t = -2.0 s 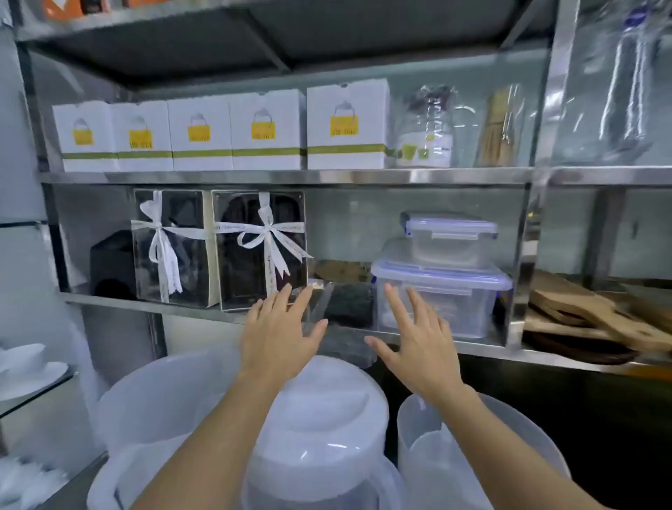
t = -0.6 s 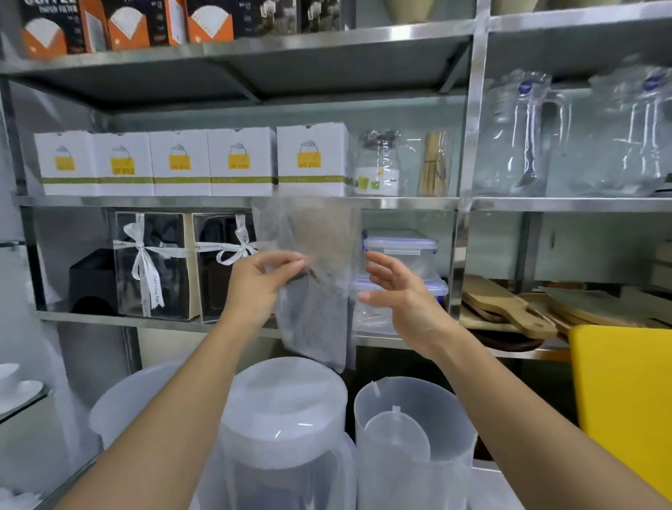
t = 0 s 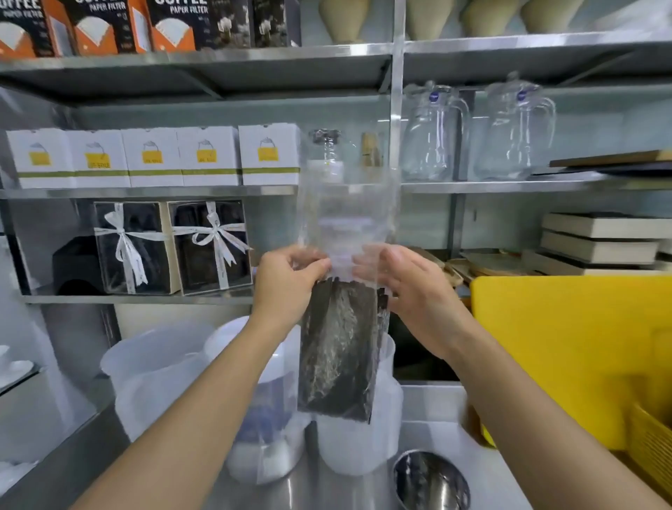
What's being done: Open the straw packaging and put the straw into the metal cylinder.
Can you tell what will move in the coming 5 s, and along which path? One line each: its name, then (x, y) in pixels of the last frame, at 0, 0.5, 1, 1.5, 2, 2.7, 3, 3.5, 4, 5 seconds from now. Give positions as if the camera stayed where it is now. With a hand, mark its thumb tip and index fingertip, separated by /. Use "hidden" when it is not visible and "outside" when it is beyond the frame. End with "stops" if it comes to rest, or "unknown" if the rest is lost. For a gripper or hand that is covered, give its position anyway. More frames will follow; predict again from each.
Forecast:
clear plastic bag: (343, 289) (431, 401) outside outside outside (484, 507) (489, 475) (482, 507) (505, 484) (498, 408)
bunch of black straws: (340, 349) (428, 475) outside outside outside outside outside outside outside outside
left hand: (328, 261)/(330, 256) (416, 340)/(369, 312) (570, 508)/(493, 415) (390, 404)/(399, 429) outside/(428, 463) (459, 429)/(452, 421) (521, 405)/(458, 383) (479, 438)/(483, 440) (477, 395)/(466, 404) (413, 399)/(414, 406)
right hand: (374, 254)/(357, 251) (442, 337)/(481, 353) (473, 419)/(542, 449) (562, 426)/(632, 469) (568, 422)/(645, 469) outside/(470, 454) (550, 473)/(528, 472) (546, 502)/(524, 471) outside/(589, 433) (635, 408)/(607, 428)

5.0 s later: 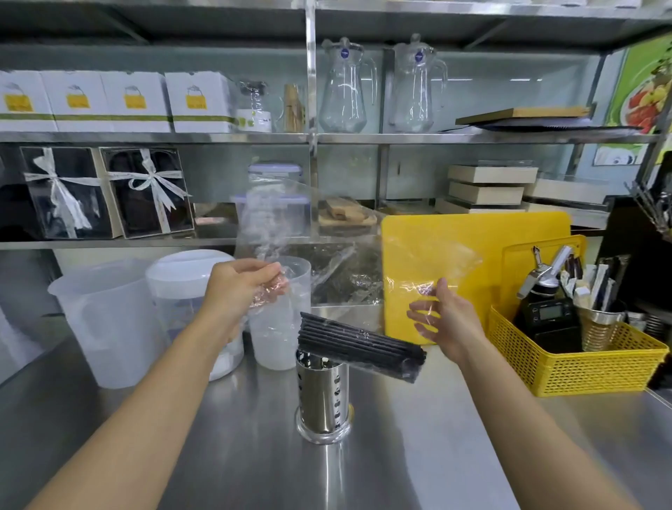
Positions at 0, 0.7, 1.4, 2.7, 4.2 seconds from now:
clear plastic bag: (346, 279) (360, 276) (380, 285) (407, 292) (345, 290)
bunch of black straws: (361, 347) (385, 336) (427, 338) (438, 345) (386, 315)
left hand: (283, 269)/(281, 272) (281, 247)/(281, 247) (307, 282)/(299, 269) (440, 238)/(438, 242) (303, 245)/(307, 247)
right hand: (435, 277)/(420, 292) (437, 296)/(441, 293) (474, 292)/(476, 291) (480, 306)/(481, 306) (420, 253)/(419, 254)

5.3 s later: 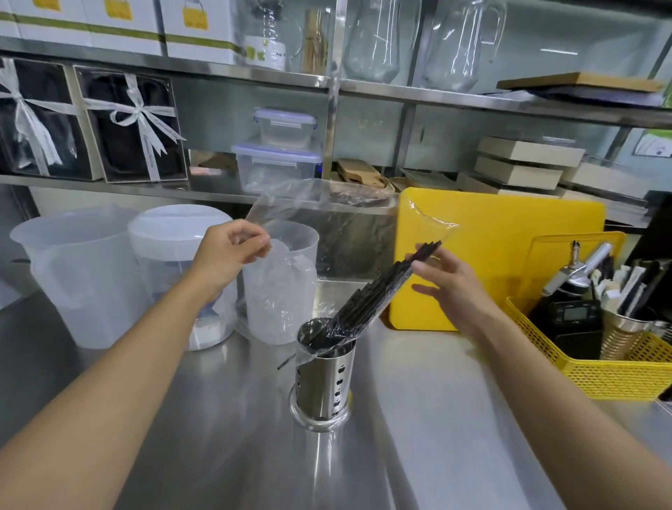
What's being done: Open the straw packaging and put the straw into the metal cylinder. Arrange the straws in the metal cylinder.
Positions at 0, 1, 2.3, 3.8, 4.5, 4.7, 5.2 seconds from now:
clear plastic bag: (331, 258) (309, 247) (315, 221) (506, 473) outside (429, 416) (429, 416)
bunch of black straws: (368, 300) (329, 324) (331, 336) stops
single black straw: (287, 362) (251, 359) stops
left hand: (265, 239)/(269, 237) (243, 248)/(246, 248) (235, 209)/(233, 199) (409, 401)/(403, 401) (389, 450)/(385, 445) (363, 430)/(354, 427) (267, 395)/(261, 393)
right hand: (407, 264)/(408, 247) (379, 242)/(379, 236) (398, 207)/(400, 205) (559, 398)/(566, 399) (533, 439)/(539, 433) (472, 403)/(484, 391) (317, 396)/(363, 342)

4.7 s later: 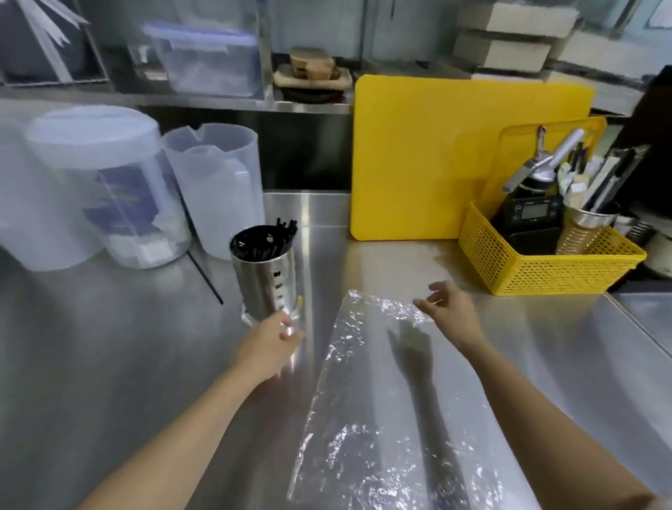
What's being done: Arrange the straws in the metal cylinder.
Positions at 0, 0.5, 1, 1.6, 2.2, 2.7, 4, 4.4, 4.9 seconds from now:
single black straw: (205, 278) (205, 278) (198, 268) (191, 241) (222, 187) hidden hidden hidden hidden
left hand: (301, 328)/(294, 326) (209, 302)/(206, 301) (191, 318)/(211, 303) (179, 257)/(182, 247) (224, 177)/(208, 162) (243, 240)/(246, 214) (263, 230)/(257, 211) (259, 220)/(252, 192) (252, 223)/(244, 200)
right hand: (412, 301)/(428, 290) (254, 300)/(306, 250) (242, 297)/(286, 250) (249, 298)/(283, 257) (247, 296)/(281, 256) (244, 281)/(285, 240) (243, 217)/(240, 214) (243, 209)/(240, 206) (247, 212)/(247, 213)

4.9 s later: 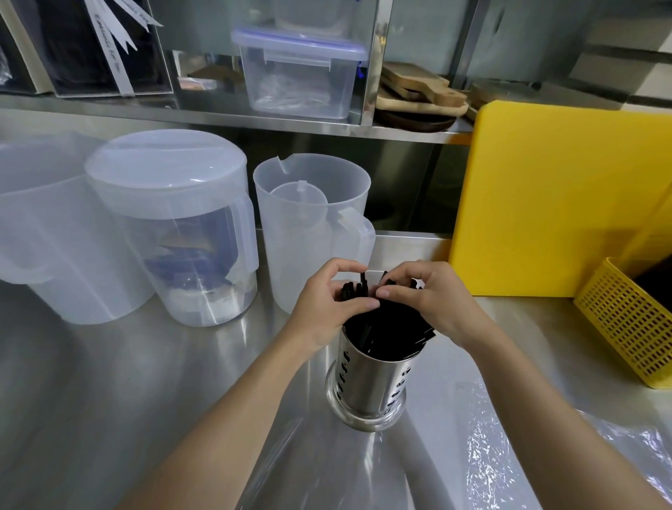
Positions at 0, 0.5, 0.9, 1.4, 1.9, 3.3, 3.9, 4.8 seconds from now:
small bundle of black straws: hidden hidden hidden (387, 270) (362, 227) hidden hidden hidden
left hand: (378, 301)/(371, 270) (381, 287)/(371, 273) (380, 275)/(377, 252) (397, 272)/(414, 237) (347, 177)/(355, 155) (387, 342)/(389, 339) (381, 294)/(388, 288) (375, 289)/(384, 288)
right hand: (373, 286)/(371, 286) (372, 282)/(370, 281) (379, 267)/(383, 264) (382, 261)/(383, 256) (436, 236)/(432, 230) (392, 297)/(390, 296) (368, 284)/(364, 282) (373, 280)/(370, 279)

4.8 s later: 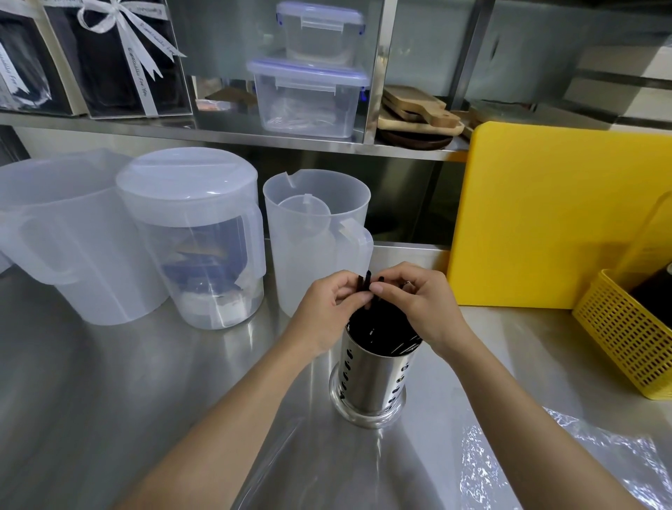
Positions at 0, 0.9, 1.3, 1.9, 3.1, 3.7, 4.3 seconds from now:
bunch of black straws: (380, 328) (392, 322) stops
single black straw: (366, 289) (366, 221) (440, 257) hidden hidden hidden hidden
left hand: (371, 292)/(379, 291) (357, 190)/(359, 190) (366, 252)/(373, 274) (390, 338)/(394, 338) (312, 266)/(314, 270) (388, 291)/(375, 283) outside/(531, 454)
right hand: (369, 283)/(366, 282) (433, 237)/(423, 212) (437, 247)/(433, 249) (391, 296)/(404, 292) (453, 247)/(456, 258) (417, 290)/(423, 273) (625, 467)/(643, 437)

